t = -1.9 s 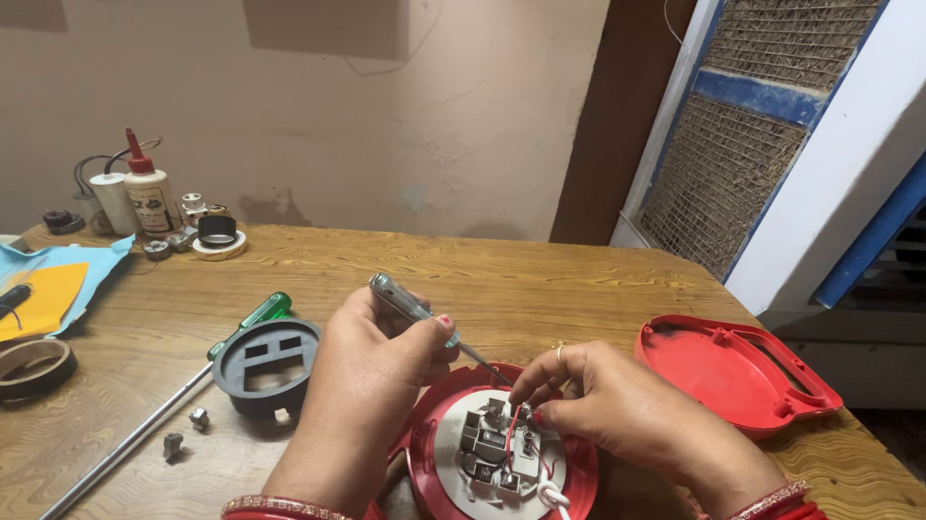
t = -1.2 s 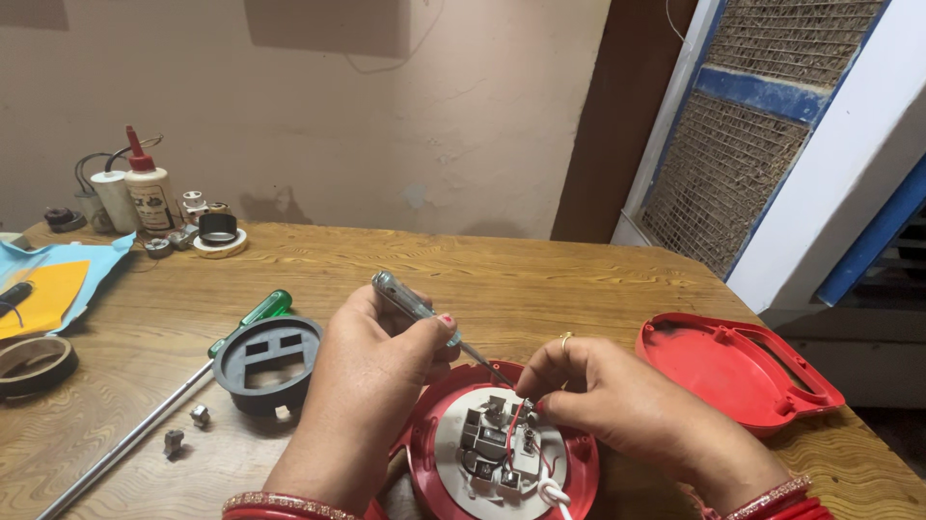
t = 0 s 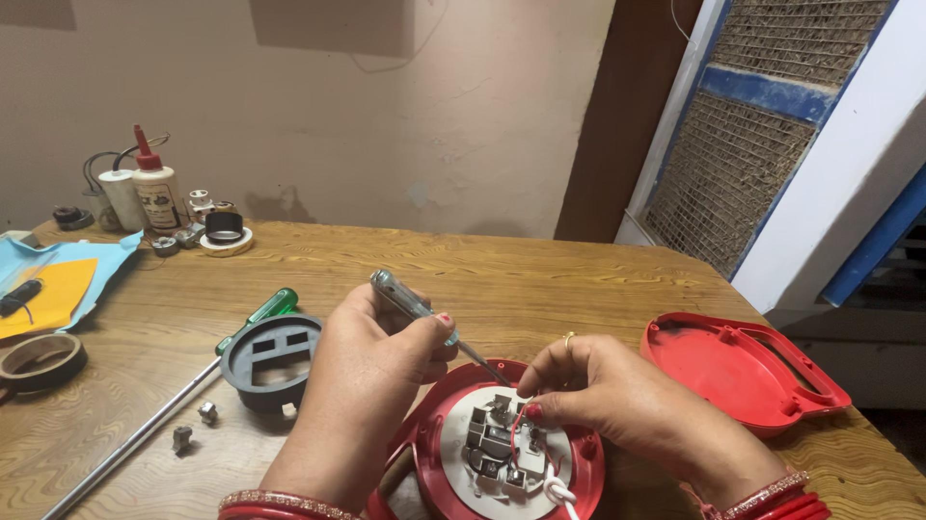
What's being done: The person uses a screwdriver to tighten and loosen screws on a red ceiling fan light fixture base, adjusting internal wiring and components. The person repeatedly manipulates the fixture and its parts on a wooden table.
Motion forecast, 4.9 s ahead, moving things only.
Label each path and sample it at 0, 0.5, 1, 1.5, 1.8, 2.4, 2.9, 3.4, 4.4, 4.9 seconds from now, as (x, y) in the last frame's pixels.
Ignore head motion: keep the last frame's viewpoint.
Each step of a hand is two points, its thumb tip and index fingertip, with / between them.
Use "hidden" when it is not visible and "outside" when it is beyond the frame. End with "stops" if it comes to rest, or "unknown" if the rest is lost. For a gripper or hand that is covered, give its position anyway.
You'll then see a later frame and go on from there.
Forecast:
small clear-handled tester screwdriver: (425, 318) (412, 316) (414, 330) (424, 331) (422, 331) (383, 306) (389, 327) (380, 336) (379, 339) (379, 345)
left hand: (446, 309)/(429, 312) (435, 306)/(415, 317) (438, 329)/(407, 325) (447, 330)/(415, 320) (447, 329)/(420, 325) (411, 301)/(388, 311) (412, 319)/(396, 329) (384, 319)/(382, 324) (377, 311)/(385, 329) (378, 320)/(387, 334)
right hand: (523, 409)/(520, 397) (519, 403)/(525, 404) (509, 396)/(513, 392) (502, 403)/(504, 397) (500, 402)/(505, 397) (521, 381)/(519, 376) (510, 392)/(497, 366) (527, 401)/(525, 358) (551, 369)/(541, 352) (560, 396)/(550, 392)

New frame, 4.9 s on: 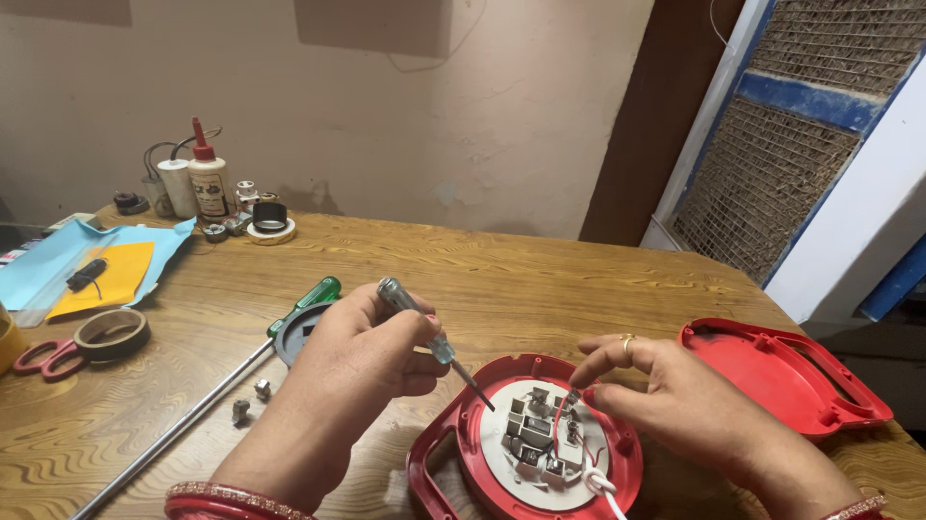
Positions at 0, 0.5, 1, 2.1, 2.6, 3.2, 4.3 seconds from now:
small clear-handled tester screwdriver: (427, 334) (425, 317) (393, 311) (500, 335) (510, 350) (506, 348) (509, 340)
left hand: (427, 310)/(434, 324) (425, 289)/(427, 310) (408, 280)/(395, 306) (521, 350)/(505, 323) (531, 365)/(518, 335) (529, 361)/(515, 335) (536, 358)/(525, 325)
right hand: (596, 394)/(585, 390) (580, 392)/(569, 387) (579, 391)/(572, 390) (572, 390)/(562, 391) (575, 396)/(561, 393) (571, 393)/(561, 392) (567, 393)/(561, 390)

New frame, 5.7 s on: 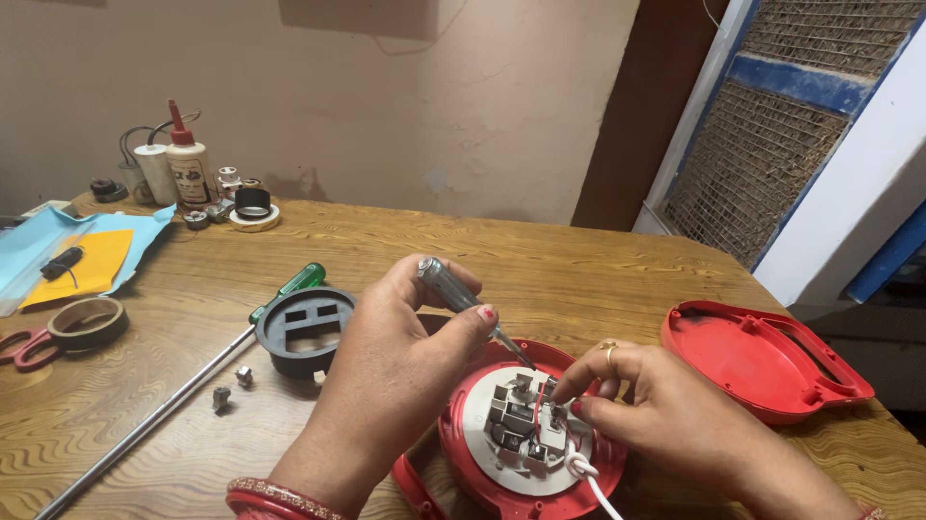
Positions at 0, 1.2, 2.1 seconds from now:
small clear-handled tester screwdriver: (466, 303) (475, 310) (454, 277)
left hand: (488, 311)/(475, 297) (494, 319)/(484, 295) (481, 290)/(464, 269)
right hand: (581, 409)/(558, 401) (584, 410)/(550, 409) (594, 390)/(584, 378)

